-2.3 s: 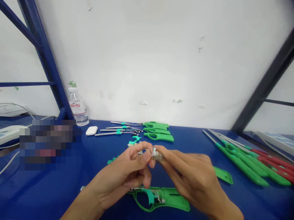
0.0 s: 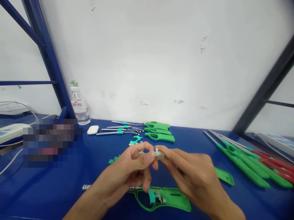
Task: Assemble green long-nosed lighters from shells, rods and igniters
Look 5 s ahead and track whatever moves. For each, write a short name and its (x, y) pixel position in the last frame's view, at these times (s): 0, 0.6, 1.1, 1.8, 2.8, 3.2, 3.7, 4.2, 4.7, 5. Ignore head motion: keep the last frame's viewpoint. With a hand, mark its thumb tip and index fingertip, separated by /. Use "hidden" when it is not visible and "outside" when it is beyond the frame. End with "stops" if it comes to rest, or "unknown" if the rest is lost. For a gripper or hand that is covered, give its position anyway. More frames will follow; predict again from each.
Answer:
clear lighter fuel tank: (160, 155) (173, 148) (165, 167) (163, 182) (164, 177) (163, 171) (163, 173) stops
left hand: (161, 151)/(153, 165) (151, 141)/(145, 164) (138, 183)/(146, 189) (148, 179)/(147, 192) (149, 173)/(151, 183) (149, 174)/(150, 186) (151, 176)/(150, 187) (153, 174)/(153, 184) (152, 174)/(149, 187) (151, 175)/(148, 187)
right hand: (165, 158)/(155, 149) (167, 148)/(164, 145) (165, 180)/(162, 169) (163, 183)/(168, 191) (166, 176)/(162, 175) (166, 171)/(161, 167) (165, 171)/(161, 168) (163, 170)/(167, 177) stops

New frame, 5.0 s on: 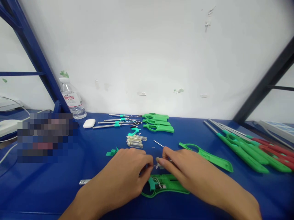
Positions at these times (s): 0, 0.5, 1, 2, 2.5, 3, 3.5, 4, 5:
clear lighter fuel tank: (160, 164) (160, 165) (159, 167) (158, 167) (158, 166) (158, 166) (158, 166) (158, 168) (167, 164)
left hand: (149, 166)/(146, 178) (150, 165)/(146, 177) (150, 165)/(149, 178) (151, 167)/(149, 178) (151, 168)/(149, 180) (151, 167)/(149, 180) (151, 169)/(148, 182) (151, 168)/(150, 181) (150, 164)/(151, 174)
right hand: (160, 160)/(167, 169) (161, 159)/(168, 169) (160, 163)/(169, 173) (159, 167)/(164, 173) (160, 166)/(163, 171) (161, 168)/(164, 173) (160, 170)/(165, 176) (160, 168)/(166, 176) (165, 166)/(161, 173)

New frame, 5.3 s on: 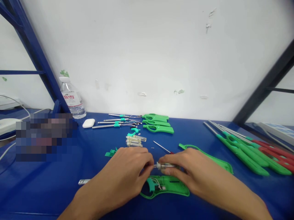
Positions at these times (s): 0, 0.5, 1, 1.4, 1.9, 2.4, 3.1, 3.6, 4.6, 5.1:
clear lighter fuel tank: (167, 166) (167, 166) (167, 166) (167, 166) (167, 167) (169, 173) (170, 180) (169, 179) (167, 183) (168, 181)
left hand: (150, 164)/(150, 175) (150, 164)/(151, 175) (151, 164)/(151, 174) (151, 162)/(151, 170) (151, 164)/(152, 173) (143, 169)/(147, 177) (132, 175)/(136, 187) (130, 174)/(134, 185) unknown
right hand: (164, 168)/(159, 173) (163, 168)/(159, 173) (163, 168)/(162, 175) (161, 168)/(160, 172) (162, 168)/(162, 178) (166, 173)/(163, 174) (167, 182)/(169, 185) (168, 183)/(169, 184) (172, 181)/(161, 177) (178, 179)/(163, 175)

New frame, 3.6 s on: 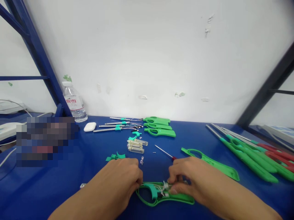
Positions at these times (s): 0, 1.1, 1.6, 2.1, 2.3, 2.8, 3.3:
right hand: (171, 190)/(172, 192) (176, 188)/(164, 184) (182, 186)/(166, 182) (184, 189)/(165, 183) (182, 190)/(165, 185) (186, 187)/(167, 182) (183, 189)/(167, 182)

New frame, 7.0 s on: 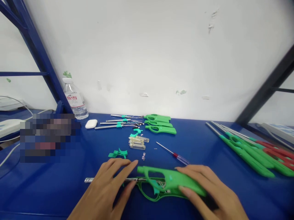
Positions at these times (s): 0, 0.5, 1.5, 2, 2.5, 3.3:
green lighter cover shell: (172, 180) (179, 173) (168, 186) (167, 186) stops
left hand: (130, 179)/(139, 164) (131, 178)/(144, 180) (136, 179)/(145, 174) (134, 177)/(142, 180) (133, 176)/(142, 180) (129, 181)/(136, 167)
right hand: (183, 185)/(178, 171) (187, 179)/(183, 168) (176, 193)/(171, 177) (175, 190)/(167, 175) (175, 190)/(167, 176) (174, 192)/(165, 175)

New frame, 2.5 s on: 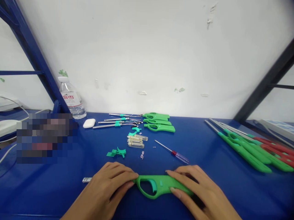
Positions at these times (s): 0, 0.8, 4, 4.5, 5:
green lighter body with metal rod: (158, 189) (158, 189) hidden hidden (158, 181)
left hand: (131, 175)/(140, 179) (127, 180)/(134, 166) unknown

